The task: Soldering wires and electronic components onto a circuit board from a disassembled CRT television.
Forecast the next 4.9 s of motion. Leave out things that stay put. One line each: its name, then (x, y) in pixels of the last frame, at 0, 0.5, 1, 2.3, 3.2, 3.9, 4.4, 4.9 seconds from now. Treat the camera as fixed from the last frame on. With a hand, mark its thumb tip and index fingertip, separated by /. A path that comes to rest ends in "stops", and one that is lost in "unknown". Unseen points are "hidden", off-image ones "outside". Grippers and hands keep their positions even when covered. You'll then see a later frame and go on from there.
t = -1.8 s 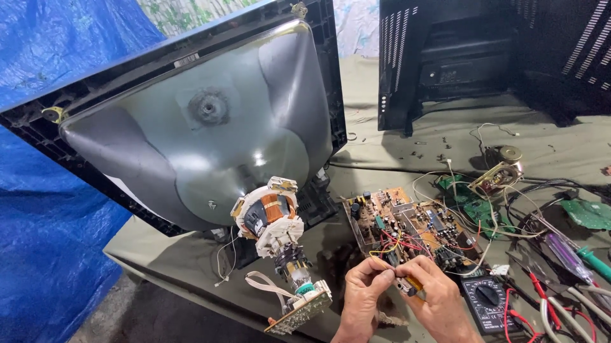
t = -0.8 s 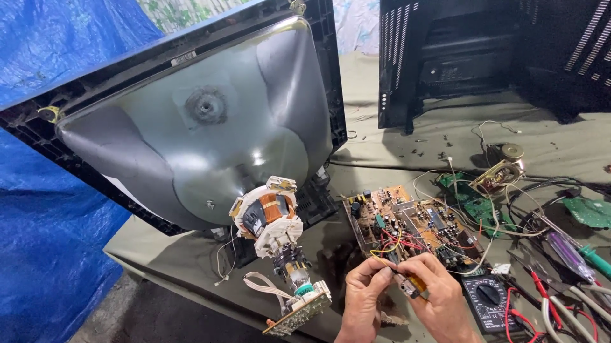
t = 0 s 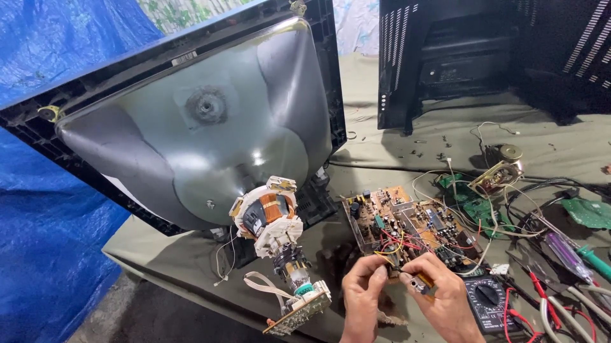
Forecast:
yellow utility knife: (421, 281) (420, 291) (441, 286) (430, 280) (423, 282) (426, 277) stops
yellow wire: (386, 253) (395, 250) (388, 254) (399, 253) stops
red wire: (409, 244) (409, 244) (409, 244) (431, 255) (425, 263) (429, 259) stops
left hand: (384, 266)/(389, 261) (399, 275)/(397, 272) (379, 263)/(379, 272) (391, 271)/(391, 274) (388, 274)/(386, 274) (395, 269)/(391, 272) stops
right hand: (402, 277)/(403, 276) (427, 290)/(407, 273) (424, 276)/(421, 259) (403, 272)/(403, 271) (398, 272)/(393, 273) (402, 269)/(397, 270) stops

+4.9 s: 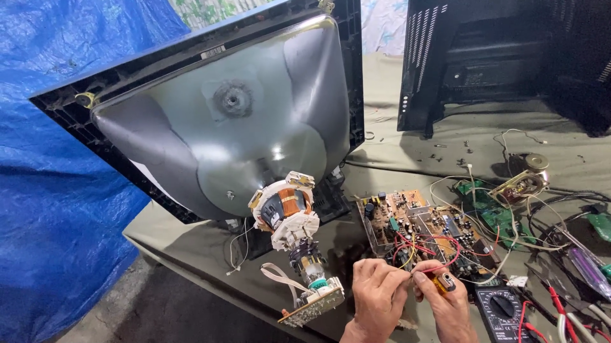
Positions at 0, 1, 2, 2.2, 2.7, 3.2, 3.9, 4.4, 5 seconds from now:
yellow utility knife: (443, 282) (445, 283) (449, 283) (449, 283) (451, 288) (454, 302) (551, 275) hidden hidden
red wire: (449, 263) (448, 270) (448, 269) (449, 270) (447, 274) (432, 285) (450, 283) stops
left hand: (411, 274)/(406, 277) (404, 273)/(403, 269) (409, 276)/(409, 276) (410, 275)/(408, 278) (404, 278)/(406, 269) (385, 272)/(389, 264) (387, 276)/(394, 261) (382, 257)/(366, 236) (388, 233)/(364, 225)
right hand: (417, 274)/(413, 274) (417, 280)/(414, 272) (419, 277)/(417, 276) (420, 277)/(418, 276) (434, 276)/(423, 268) (438, 309)/(429, 296) (555, 289)/(557, 273) (530, 276)/(548, 264) (440, 207)/(436, 194)

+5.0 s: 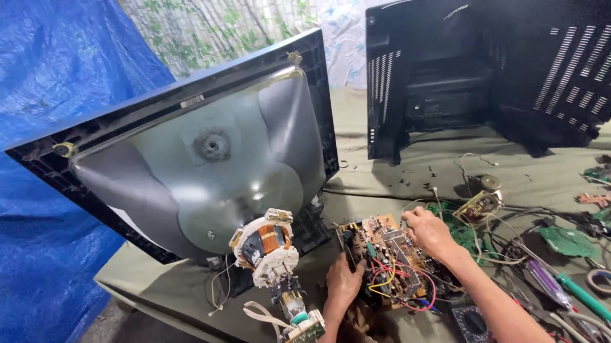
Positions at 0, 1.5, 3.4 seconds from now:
large brown TV circuit board: (393, 257) (406, 254) (406, 254)
left hand: (364, 259)/(342, 253) (354, 261)/(344, 249) (349, 334)/(350, 327)
right hand: (409, 231)/(405, 219) (528, 221)/(525, 215) outside

